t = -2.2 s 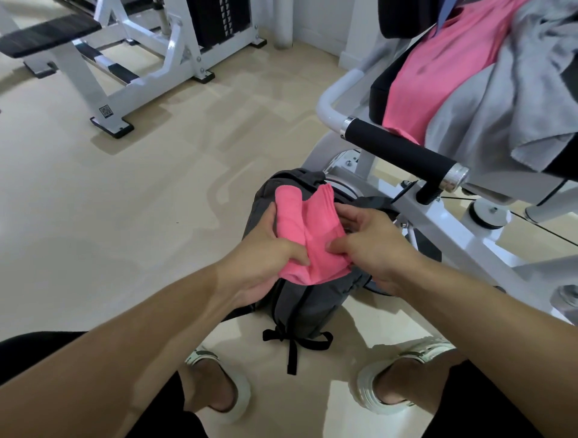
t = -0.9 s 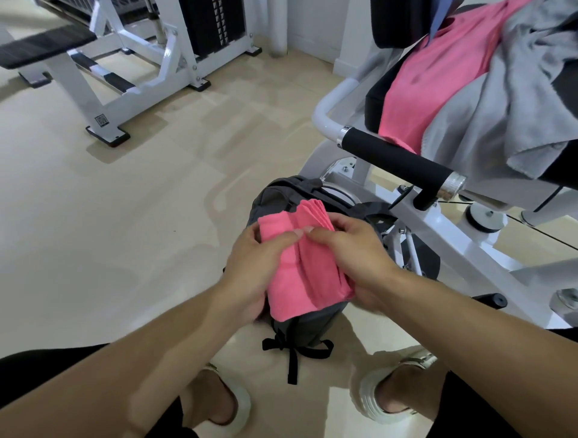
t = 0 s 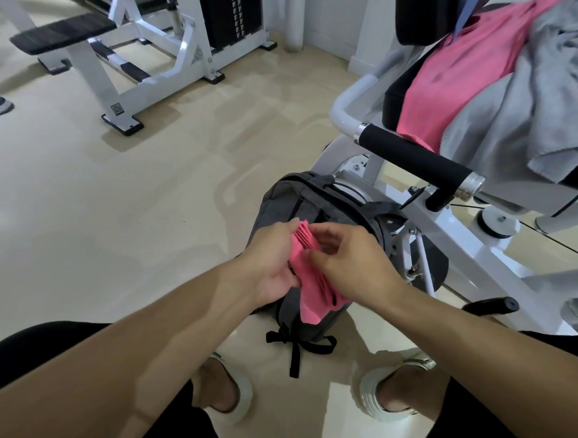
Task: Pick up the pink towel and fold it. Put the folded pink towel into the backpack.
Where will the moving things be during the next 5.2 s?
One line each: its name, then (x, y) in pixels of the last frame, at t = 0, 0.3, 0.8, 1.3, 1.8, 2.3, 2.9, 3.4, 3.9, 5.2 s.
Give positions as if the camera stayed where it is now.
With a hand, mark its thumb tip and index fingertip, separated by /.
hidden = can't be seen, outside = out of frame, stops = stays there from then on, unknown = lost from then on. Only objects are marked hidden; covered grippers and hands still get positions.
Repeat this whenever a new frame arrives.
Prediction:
pink towel: (313, 275) (318, 257) (320, 263) (315, 252) (320, 258) (348, 231) (362, 217) (334, 237) (320, 270) hidden
dark gray backpack: (312, 257) (312, 257) (312, 257) (312, 257) (312, 257) (312, 257) (335, 240) (306, 255) (297, 260) (314, 254)
left hand: (299, 225)/(319, 232) (308, 226)/(326, 241) (316, 233)/(307, 223) (302, 209)/(301, 223) (309, 204)/(300, 221) (312, 204)/(321, 177) (310, 229)/(320, 212) (280, 251)/(275, 263) (304, 286)/(282, 248) (314, 225)/(299, 188)
right hand: (303, 250)/(299, 229) (307, 253)/(304, 220) (320, 251)/(303, 214) (319, 254)/(307, 209) (318, 248)/(308, 209) (357, 229)/(350, 193) (378, 214)/(367, 184) (341, 234)/(327, 215) (314, 264)/(316, 257) (345, 214)/(334, 209)

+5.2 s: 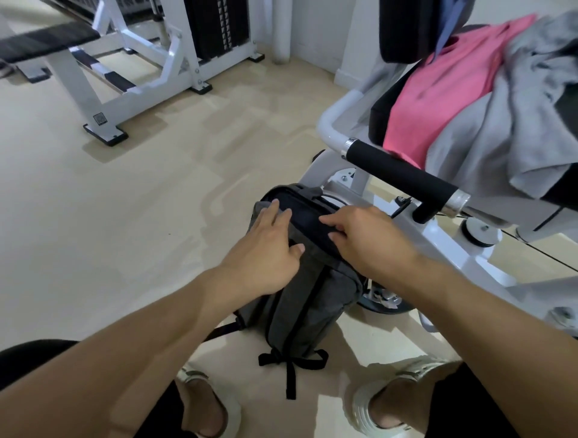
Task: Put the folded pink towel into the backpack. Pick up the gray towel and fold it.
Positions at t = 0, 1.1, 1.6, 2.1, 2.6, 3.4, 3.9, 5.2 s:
gray towel: (508, 125) (525, 90) (513, 126) (439, 159) (392, 150) (410, 203) (285, 281) (288, 259)
left hand: (303, 241)/(287, 203) (447, 141)/(460, 96) unknown
right hand: (333, 229)/(322, 224) (496, 125)/(509, 125) (564, 108)/(572, 133) (339, 223)/(354, 192) (354, 222)/(346, 175) (323, 244)/(330, 245) (314, 261)/(336, 260) (291, 253)/(291, 248)

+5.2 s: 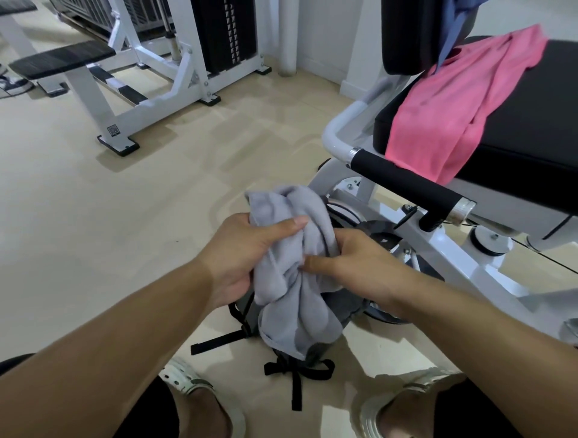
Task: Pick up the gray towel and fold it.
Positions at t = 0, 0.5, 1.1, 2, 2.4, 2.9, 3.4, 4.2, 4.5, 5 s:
gray towel: (294, 266) (288, 259) (285, 262) (309, 284) (310, 281) (311, 287) (261, 248) (239, 244) (244, 241) (277, 302)
left hand: (304, 220)/(304, 224) (304, 228)/(287, 192) (275, 198)/(271, 212) (299, 215)/(315, 223) (296, 221)/(317, 223) (305, 230)/(323, 230) (230, 172)/(247, 188) (149, 146)/(166, 150) (157, 148)/(174, 154) (185, 164)/(198, 174)
right hand: (296, 260)/(296, 256) (301, 232)/(290, 221) (310, 223)/(311, 222) (306, 224)/(312, 228) (304, 222)/(312, 224) (309, 228)/(318, 229) (281, 268)/(299, 266) (317, 246)/(326, 245) (327, 244)/(330, 244) (325, 297)/(326, 297)

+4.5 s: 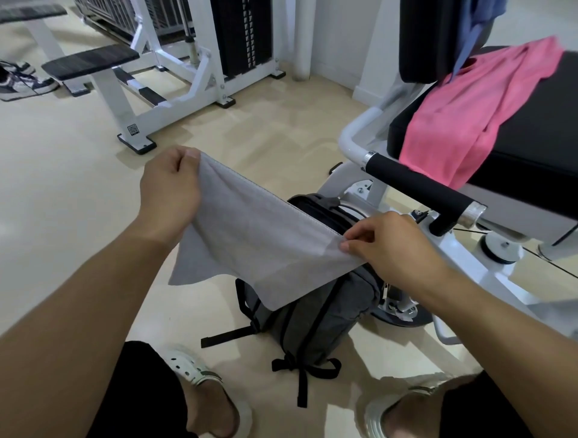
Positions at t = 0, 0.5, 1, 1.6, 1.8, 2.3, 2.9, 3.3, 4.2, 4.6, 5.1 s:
gray towel: (262, 237) (294, 294) (299, 255) (297, 263) (299, 252) (285, 266) (302, 274) (313, 281) (294, 257) (305, 261) (261, 288)
left hand: (186, 147)/(200, 152) (211, 162)/(222, 172) (221, 177)/(230, 181) (225, 184)/(227, 186) (219, 175)/(222, 184) (269, 199)/(269, 206) (299, 218)/(302, 224) (294, 216)/(304, 226) (283, 211)/(275, 216) (282, 213)/(267, 215) (284, 228)/(264, 232)
right hand: (341, 242)/(344, 243) (339, 290)/(341, 291) (375, 226)/(371, 234) (376, 228)/(374, 247) (354, 213)/(372, 246) (317, 247)/(297, 242) (311, 241)/(322, 240) (316, 231)/(324, 233) (334, 248)/(367, 247) (330, 236)/(343, 230) (269, 323)/(264, 307)

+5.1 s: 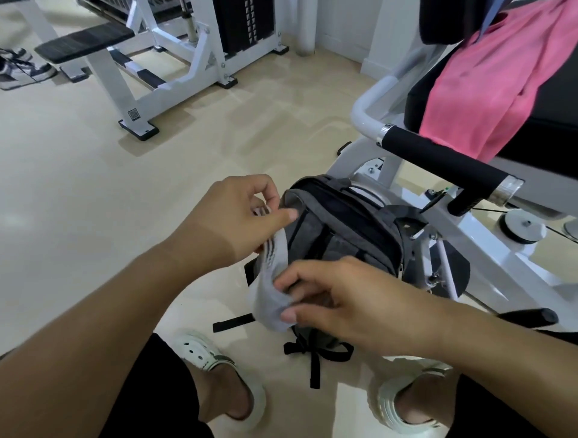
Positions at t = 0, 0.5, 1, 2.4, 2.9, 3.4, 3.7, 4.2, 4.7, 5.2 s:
gray towel: (271, 275) (265, 276) (299, 271) (321, 277) (314, 287) (312, 280) (314, 279) (321, 283) (323, 291) (318, 264)
left hand: (294, 211)/(273, 217) (298, 246)/(315, 202) (280, 224)/(300, 207) (339, 217)/(344, 228) (331, 230)/(338, 237) (330, 224)/(341, 226) (335, 220)/(343, 229) (332, 221)/(342, 242) (345, 229)/(348, 243) (329, 215)/(330, 225)
right hand: (281, 313)/(275, 296) (299, 272)/(292, 212) (306, 281)/(327, 266) (341, 240)/(359, 219) (343, 235)/(351, 230) (342, 235)/(335, 225) (346, 236)/(338, 227) (347, 230)/(349, 223) (351, 230)/(354, 224) (353, 231)/(358, 225)

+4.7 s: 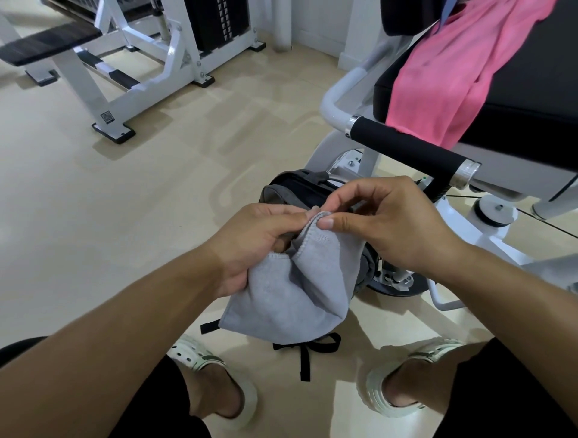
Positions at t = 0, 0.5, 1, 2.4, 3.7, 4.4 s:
gray towel: (296, 282) (291, 256) (302, 266) (291, 230) (299, 233) (293, 252)
left hand: (316, 221)/(320, 234) (300, 207)/(302, 217) (308, 216)/(310, 222) (244, 201)/(221, 225) (233, 221)/(207, 224) (270, 205)/(259, 229)
right hand: (319, 221)/(323, 214) (322, 221)/(327, 215) (323, 229)/(318, 204) (381, 179)/(374, 188) (378, 194)/(377, 206) (325, 213)/(333, 226)

